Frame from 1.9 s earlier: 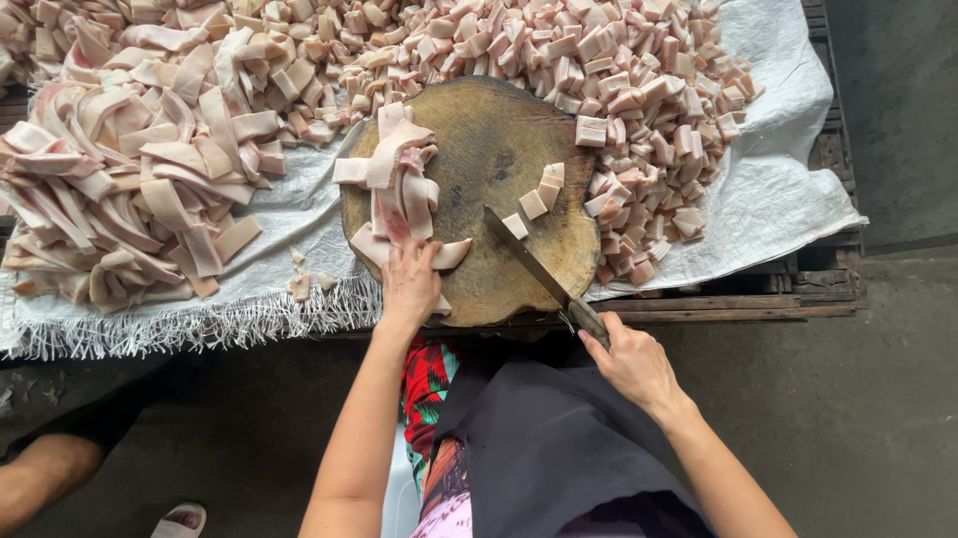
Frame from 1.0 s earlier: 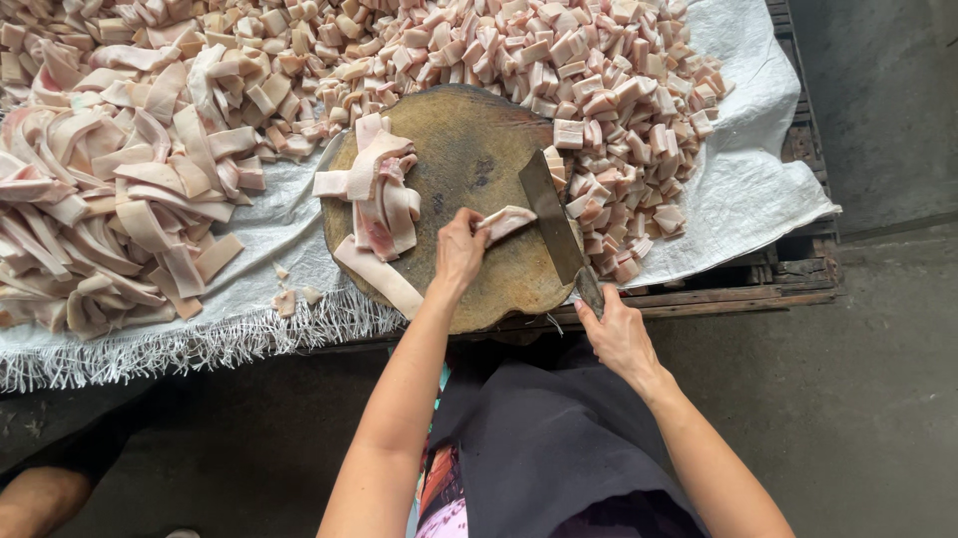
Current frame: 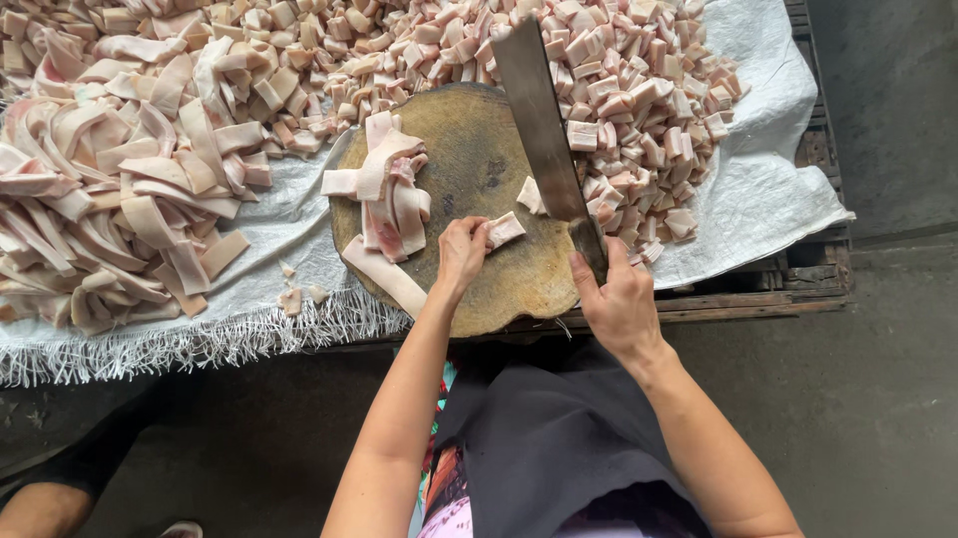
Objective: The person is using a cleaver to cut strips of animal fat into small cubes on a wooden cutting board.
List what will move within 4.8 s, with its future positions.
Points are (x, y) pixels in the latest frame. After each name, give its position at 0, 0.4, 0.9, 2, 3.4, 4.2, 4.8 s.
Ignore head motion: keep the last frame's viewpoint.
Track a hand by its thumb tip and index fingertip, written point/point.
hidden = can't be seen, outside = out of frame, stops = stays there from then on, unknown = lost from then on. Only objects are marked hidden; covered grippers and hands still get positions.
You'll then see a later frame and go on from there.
steel cleaver: (548, 142) (506, 219) (589, 155) (624, 194) (608, 212) (570, 181) (556, 187)
short pale fat strip: (501, 230) (505, 231) (518, 213) hidden hidden hidden hidden
pale fat strip with a flared red tip: hidden hidden hidden hidden (526, 226) (515, 231) (510, 236)
left hand: (486, 224)/(486, 220) (493, 228)/(485, 215) (527, 221)/(509, 191) (477, 70)/(482, 63) (494, 230)/(483, 222) stops
right hand: (575, 259)/(588, 254) (531, 284)/(553, 277) (603, 250)/(615, 244) (636, 273)/(639, 275) (620, 290)/(630, 284) (587, 260)/(596, 267) (581, 261)/(595, 266)

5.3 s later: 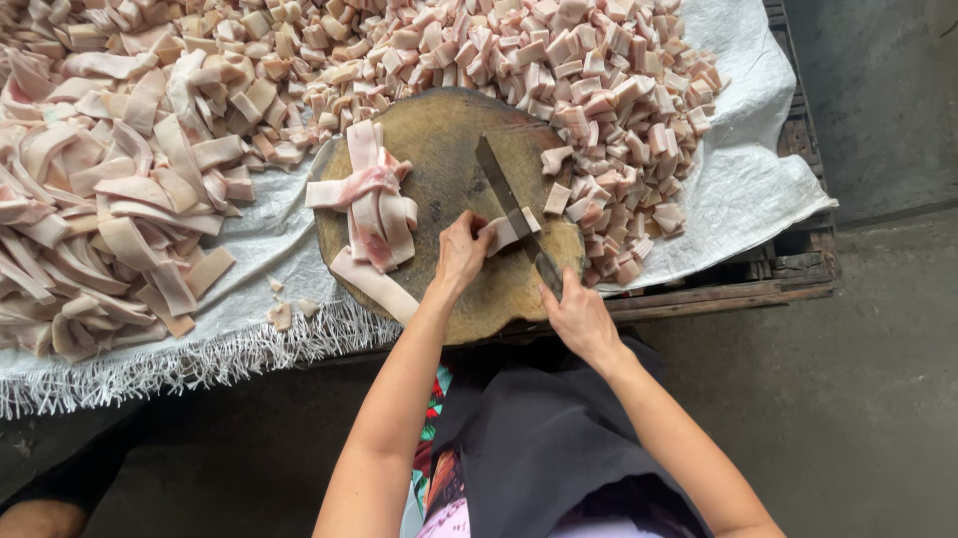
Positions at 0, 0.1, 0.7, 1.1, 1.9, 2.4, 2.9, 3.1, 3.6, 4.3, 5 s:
steel cleaver: (515, 211) (517, 198) (505, 199) (528, 188) (551, 215) (554, 216) (555, 216) (557, 216) (560, 218) (555, 202) (534, 152)
long smooth fat strip: (377, 285) (377, 285) (377, 285) (377, 285) (377, 285) (377, 285) (377, 285) (394, 308) (510, 246) (490, 241) (481, 237)
left hand: (488, 224)/(481, 219) (489, 225)/(482, 220) (489, 226)/(484, 217) (396, 232)/(399, 236) (333, 255)/(334, 253) (368, 266)/(355, 259) (390, 251)/(384, 261) (376, 271)/(366, 261) (466, 192)/(446, 162) (442, 249)/(440, 242) (446, 250)/(445, 241)
right hand: (542, 281)/(561, 271) (546, 275)/(563, 270) (534, 275)/(554, 277) (564, 284)/(575, 276) (578, 290)/(598, 285) (577, 291)/(598, 289) (577, 294)/(597, 293) (577, 295)/(598, 292) (580, 295)/(599, 293) (581, 282)/(597, 275) (565, 249)/(580, 253)

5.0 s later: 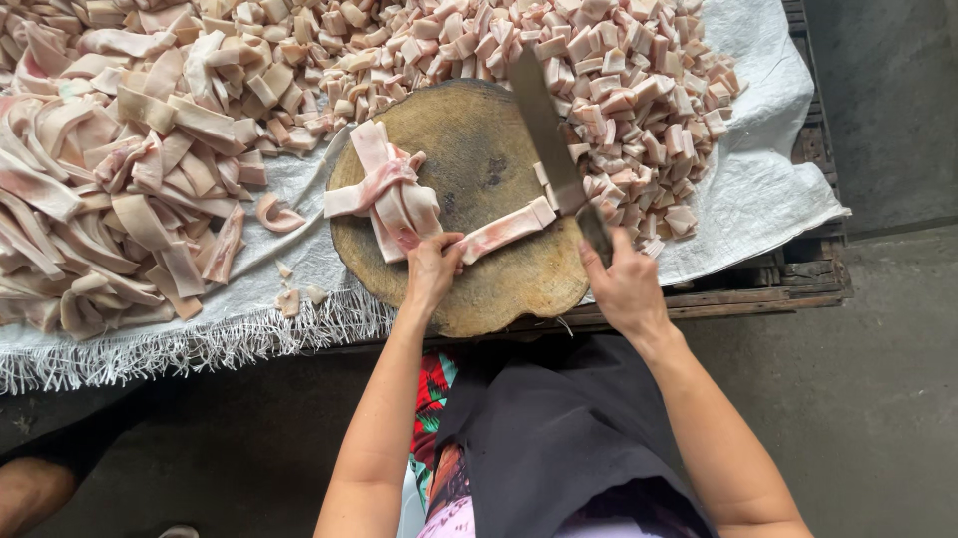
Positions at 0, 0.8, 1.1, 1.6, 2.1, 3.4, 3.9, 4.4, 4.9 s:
steel cleaver: (555, 149) (579, 114) (533, 193) (515, 207) (551, 120) (579, 192) (570, 193) (548, 207) (562, 255)
long pink-stained fat strip: (373, 187) (373, 187) (373, 187) (373, 187) (373, 187) (412, 174) (519, 232) (514, 237) (498, 254)
left hand: (460, 245)/(459, 236) (480, 236)/(479, 228) (477, 236)/(471, 230) (481, 237)/(475, 233) (492, 235)/(490, 233) (419, 188)/(409, 168) (493, 251)/(482, 228) (481, 248)/(475, 241) (466, 255)/(461, 244)
right hand: (582, 247)/(596, 252) (597, 247)/(610, 245) (560, 270)/(577, 267) (547, 276)/(565, 263) (576, 263)/(588, 254) (601, 264)/(618, 257) (594, 267)/(610, 266) (569, 274)/(591, 271) (590, 329)/(612, 331)

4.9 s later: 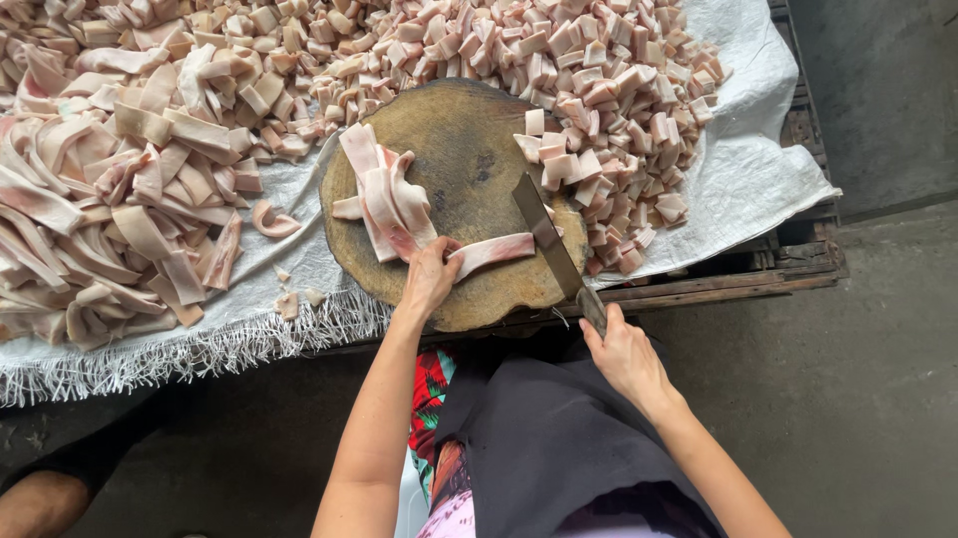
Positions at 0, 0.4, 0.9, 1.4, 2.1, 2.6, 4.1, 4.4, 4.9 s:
steel cleaver: (555, 250) (572, 277) (542, 190) (517, 194) (519, 197) (506, 209) (557, 101) (568, 188) (566, 186)
long pink-stained fat strip: (493, 251) (483, 260) (486, 214) (495, 222) (497, 224) (504, 226) hidden hidden hidden
fat strip with a red patch: (397, 232) (397, 232) (397, 232) (397, 232) (397, 232) (397, 232) (389, 226) (397, 208) (512, 221)
left hand: (460, 253)/(456, 243) (451, 267)/(449, 257) (454, 220)/(455, 212) (461, 225)/(462, 216) (478, 224)/(474, 219) (491, 221)/(484, 218) (376, 200)/(361, 199) (422, 188)/(418, 173) (502, 245)/(475, 221)
right hand: (585, 322)/(607, 323) (606, 353)/(626, 355) (566, 266)/(582, 267) (545, 267)/(567, 260) (552, 269)/(572, 265) (533, 278)/(555, 270) (597, 187)/(609, 195) (597, 260)/(619, 254) (596, 262)/(613, 252)

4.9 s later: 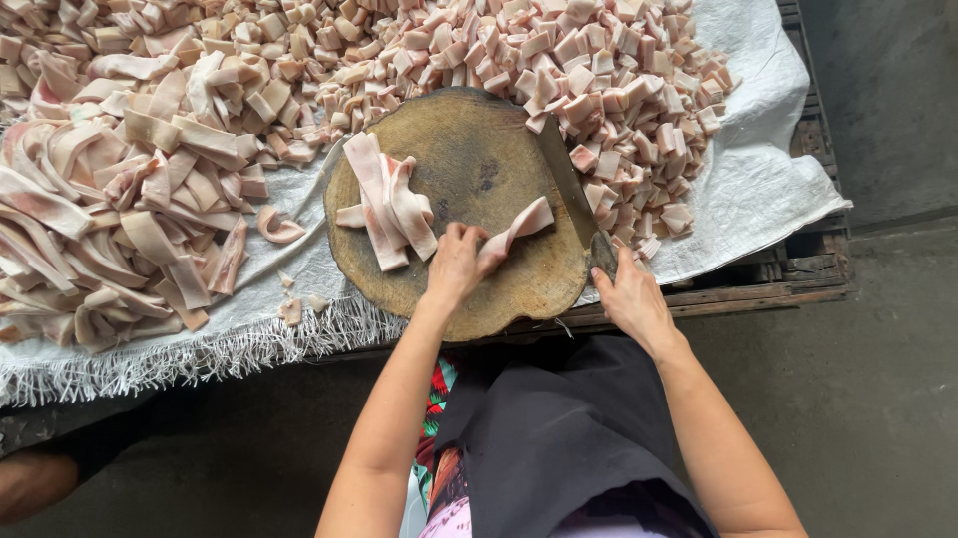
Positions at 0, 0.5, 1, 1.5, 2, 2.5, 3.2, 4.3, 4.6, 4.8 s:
steel cleaver: (569, 197) (574, 192) (556, 134) (562, 110) (547, 160) (520, 195) (516, 193) (563, 199) stops
fat strip with a red patch: (515, 232) (500, 224) (503, 227) (504, 225) (499, 230) (500, 234) (494, 235) hidden hidden hidden
curved pale fat strip: (412, 209) (412, 209) (412, 209) (412, 209) (412, 209) (412, 209) (412, 209) (457, 196) (507, 214) (493, 221)
left hand: (505, 255)/(479, 230) (459, 219)/(469, 227) (470, 236)/(464, 236) (479, 232)/(475, 230) (483, 231)/(476, 228) (486, 231)/(481, 228) (489, 226)/(487, 222) (450, 186)/(451, 176) (495, 224)/(490, 224) (474, 228)/(465, 234)
right hand: (598, 273)/(615, 263) (593, 263)/(609, 252) (574, 257)/(585, 253) (585, 236)/(598, 227) (575, 249)/(587, 250) (554, 269)/(569, 268) (554, 272)/(563, 273) (586, 274)/(609, 261) stops

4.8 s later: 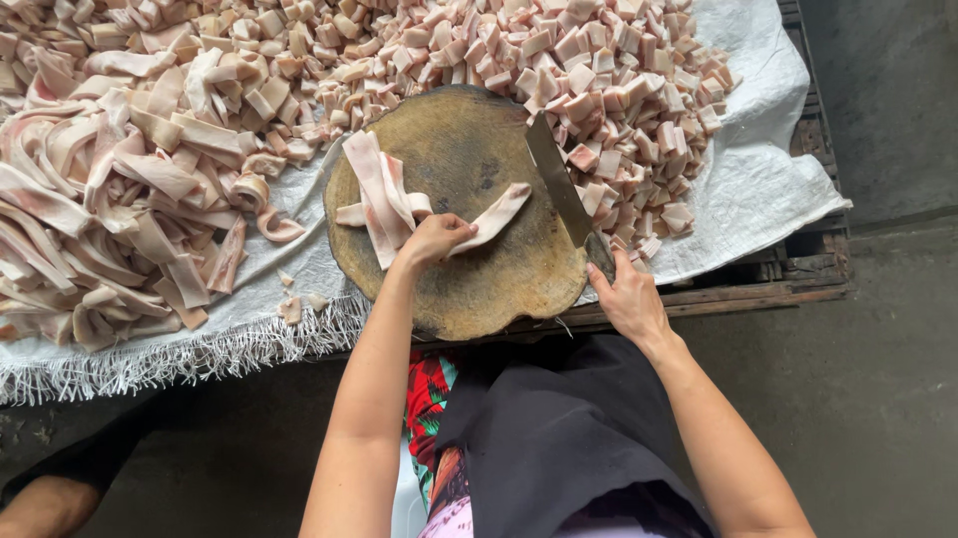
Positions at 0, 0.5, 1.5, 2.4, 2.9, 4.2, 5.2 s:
steel cleaver: (563, 190) (512, 180) (550, 113) (532, 118) (524, 161) (637, 167) (631, 29)
left hand: (474, 226)/(465, 232) (469, 222)/(459, 222) (497, 219)/(483, 218) (490, 228)/(482, 226) (481, 229)/(483, 224) (584, 150)/(590, 100) (591, 27)/outside
right hand: (590, 266)/(605, 254) (542, 248)/(561, 239) (577, 231)/(590, 233) (561, 246)/(572, 248) (557, 252)/(572, 256) (635, 248)/(646, 260) (624, 93)/(634, 110)

